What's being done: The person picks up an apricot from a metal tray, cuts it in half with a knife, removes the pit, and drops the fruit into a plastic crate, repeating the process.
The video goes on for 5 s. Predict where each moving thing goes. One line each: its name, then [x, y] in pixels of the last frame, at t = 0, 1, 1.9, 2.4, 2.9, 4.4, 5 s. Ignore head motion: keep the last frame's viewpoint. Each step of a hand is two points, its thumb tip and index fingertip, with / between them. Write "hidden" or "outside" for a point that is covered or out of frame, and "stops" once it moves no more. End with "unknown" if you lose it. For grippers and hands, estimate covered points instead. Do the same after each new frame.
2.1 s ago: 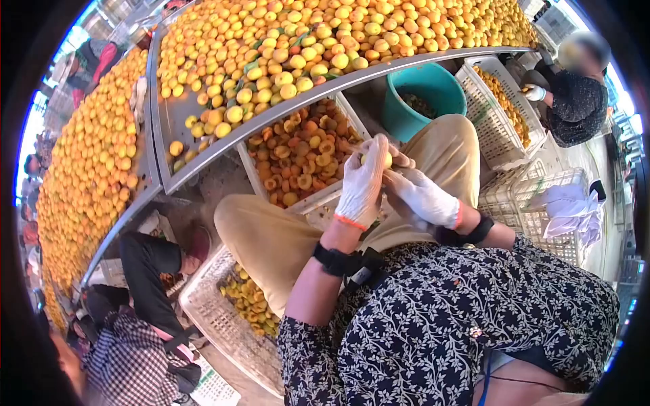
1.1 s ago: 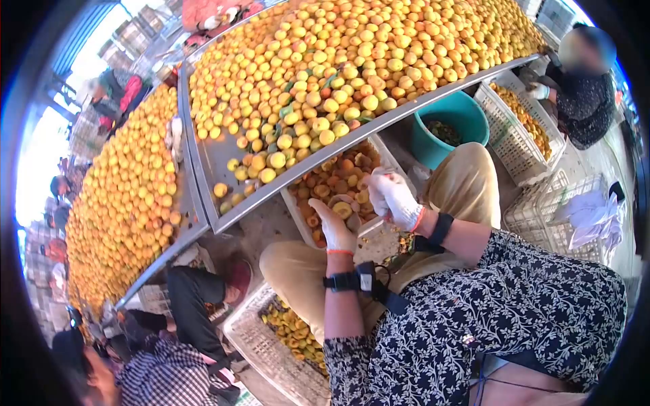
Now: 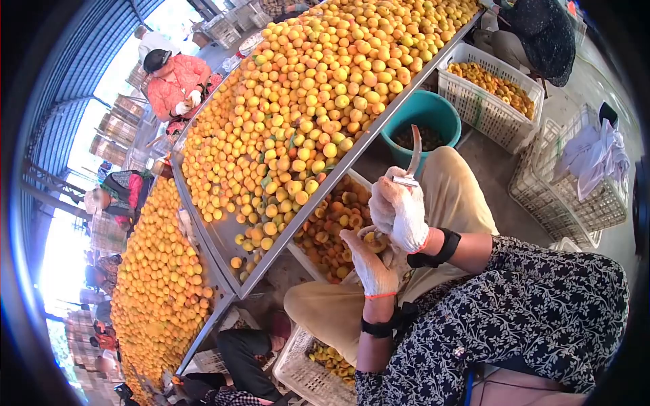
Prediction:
curved knife with red handle: [410, 171] [405, 200] [405, 166] [424, 132] [451, 128] [383, 220] [385, 228]
apricot: [374, 241] hidden [386, 234] hidden hidden hidden hidden
left hand: [343, 235]/[372, 230] [369, 226]/[373, 220] [364, 220]/[377, 221] [411, 140]/[407, 154] [357, 223]/[345, 209] [359, 229]/[342, 208] [360, 225]/[357, 214]
right hand: [382, 180]/[390, 192] [372, 203]/[385, 213] [384, 170]/[398, 184] [436, 105]/[438, 118] [444, 112]/[446, 129] [389, 233]/[389, 230] [386, 241]/[387, 240]

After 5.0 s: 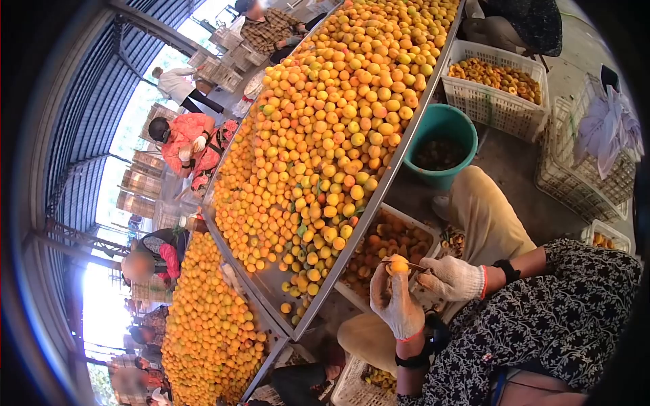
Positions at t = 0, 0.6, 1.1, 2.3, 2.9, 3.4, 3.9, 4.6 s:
curved knife with red handle: [418, 267] hidden hidden [401, 214] [425, 221] [443, 149] [450, 136] [410, 165]
apricot: [397, 265] [401, 263] [406, 262] [383, 284] [401, 249] [415, 218] hidden hidden
left hand: [395, 271]/[392, 260] [397, 261]/[405, 247] [410, 261]/[414, 256] [353, 285]/[388, 274] [377, 274]/[405, 263] [386, 209]/[422, 215] [385, 240]/[376, 242] [298, 221]/[290, 214]
right hand: [421, 281]/[423, 276] [419, 273]/[418, 281] [418, 282]/[417, 273] [385, 225]/[396, 237] [399, 236]/[410, 249] [425, 150]/[430, 161] [435, 141]/[440, 151] [400, 173]/[408, 181]

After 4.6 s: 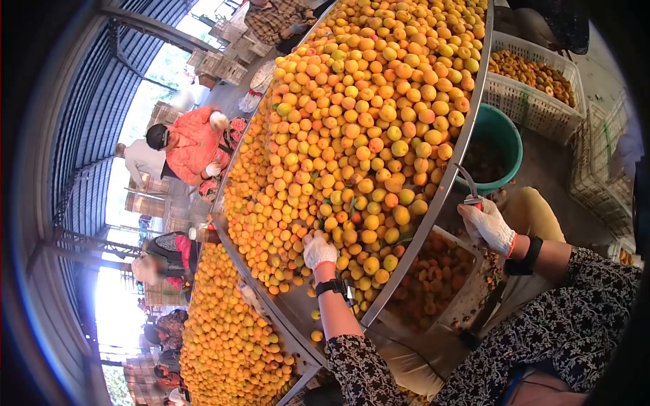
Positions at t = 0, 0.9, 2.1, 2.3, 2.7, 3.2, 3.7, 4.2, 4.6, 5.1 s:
curved knife with red handle: [473, 194] [477, 323] [486, 311] [485, 304] [479, 309] [467, 319] [447, 317] [433, 316] [422, 314] [507, 281]
apricot: hidden [445, 331] [472, 310] [476, 307] [483, 307] [487, 323] [469, 299] [437, 305] [418, 317] [455, 333]
left hand: [328, 243]/[318, 234] [445, 345]/[430, 315] [480, 316]/[469, 294] [479, 315]/[472, 290] [489, 319]/[487, 292] [498, 334]/[495, 316] [451, 294]/[471, 292] [419, 301]/[441, 295] [400, 315]/[416, 302] [453, 328]/[443, 319]
right hand: [462, 204]/[469, 213] [483, 340]/[480, 325] [489, 323]/[483, 322] [490, 319]/[483, 319] [504, 322]/[506, 331] [495, 326]/[497, 332] [480, 307]/[489, 325] [442, 318]/[456, 325] [424, 318]/[440, 324] [481, 299]/[485, 307]

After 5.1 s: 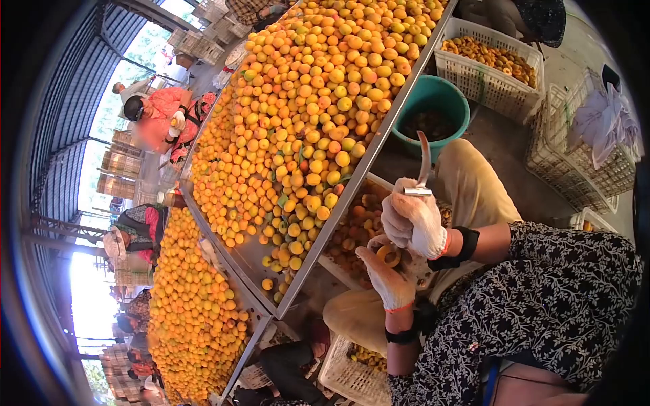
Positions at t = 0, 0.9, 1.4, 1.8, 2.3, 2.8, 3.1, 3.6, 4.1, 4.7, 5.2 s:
curved knife with red handle: [422, 180] [406, 179] [431, 151] [425, 128] [434, 140] [402, 166] [386, 192] [392, 211] [401, 239] [394, 239] hidden
apricot: hidden hidden hidden hidden hidden [309, 176] [352, 215] [382, 232] [372, 241] [375, 234] [383, 233]
left hand: [386, 251]/[373, 239] [378, 229]/[388, 227] [394, 200]/[406, 201] [437, 176]/[419, 167] [339, 202]/[336, 206] [318, 177]/[304, 170] [365, 226]/[347, 200] [380, 243]/[368, 223] [375, 244]/[361, 233] [373, 238]/[371, 227] [379, 233]/[392, 218]
right hand: [395, 194]/[404, 209] [385, 190]/[395, 205] [411, 154]/[421, 165] [412, 118]/[427, 135] [422, 154]/[429, 165] [396, 179]/[402, 187] [389, 206]/[383, 208] [398, 227]/[399, 225] [409, 251]/[413, 245] [396, 250]/[404, 247] [399, 237]/[402, 257]

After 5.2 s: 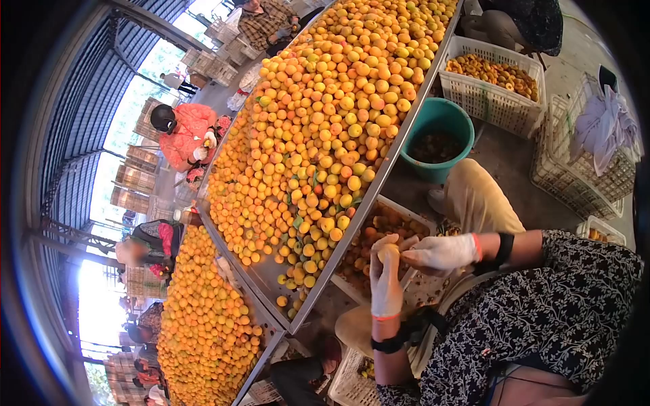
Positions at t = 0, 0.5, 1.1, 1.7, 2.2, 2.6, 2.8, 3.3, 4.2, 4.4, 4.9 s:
curved knife with red handle: hidden hidden hidden hidden [369, 247] [406, 201] [423, 202] [408, 193] [423, 246] [420, 249] [432, 141]
apricot: [390, 252] [389, 261] [389, 255] [384, 259] [374, 271] [388, 270] [396, 267] hidden hidden hidden [400, 260]
left hand: [386, 251]/[398, 238] [411, 261]/[401, 256] [373, 250]/[397, 246] [363, 250]/[391, 256] [348, 264]/[365, 257] [376, 265]/[376, 256] [366, 262]/[395, 253] [382, 258]/[397, 250] [383, 247]/[417, 233] [386, 246]/[421, 237] [382, 247]/[404, 246]
right hand: [405, 255]/[408, 273] [403, 269]/[405, 281] [399, 265]/[393, 259] [389, 272]/[409, 278] [369, 253]/[380, 263] [386, 214]/[395, 228] [397, 219]/[408, 231] [389, 209]/[403, 221] [427, 256]/[413, 246] [424, 261]/[414, 249] [433, 153]/[436, 144]

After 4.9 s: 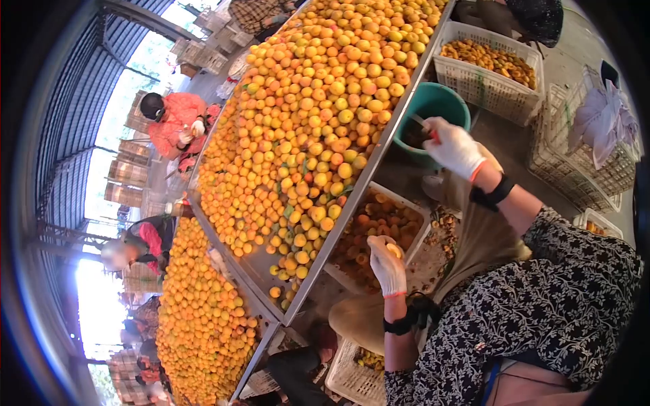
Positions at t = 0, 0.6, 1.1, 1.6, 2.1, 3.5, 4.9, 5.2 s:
curved knife with red handle: [427, 127] [395, 243] [383, 221] [398, 248] [399, 250] [384, 238] [365, 230] [399, 187]
apricot: hidden hidden [319, 233] [377, 249] [384, 251] [389, 245] [362, 269] [378, 262]
left hand: [375, 238]/[398, 236] [292, 216]/[283, 213] [303, 239]/[307, 220] [366, 258]/[368, 237] [377, 253]/[379, 244] [401, 249]/[398, 234] [337, 267]/[360, 258] [392, 259]/[354, 248]
right hand: [427, 140]/[430, 130] [398, 250]/[404, 250] [389, 232]/[395, 236] [408, 264]/[411, 255] [406, 261]/[408, 267] [401, 256]/[412, 267] [363, 246]/[375, 251] [380, 200]/[386, 221]

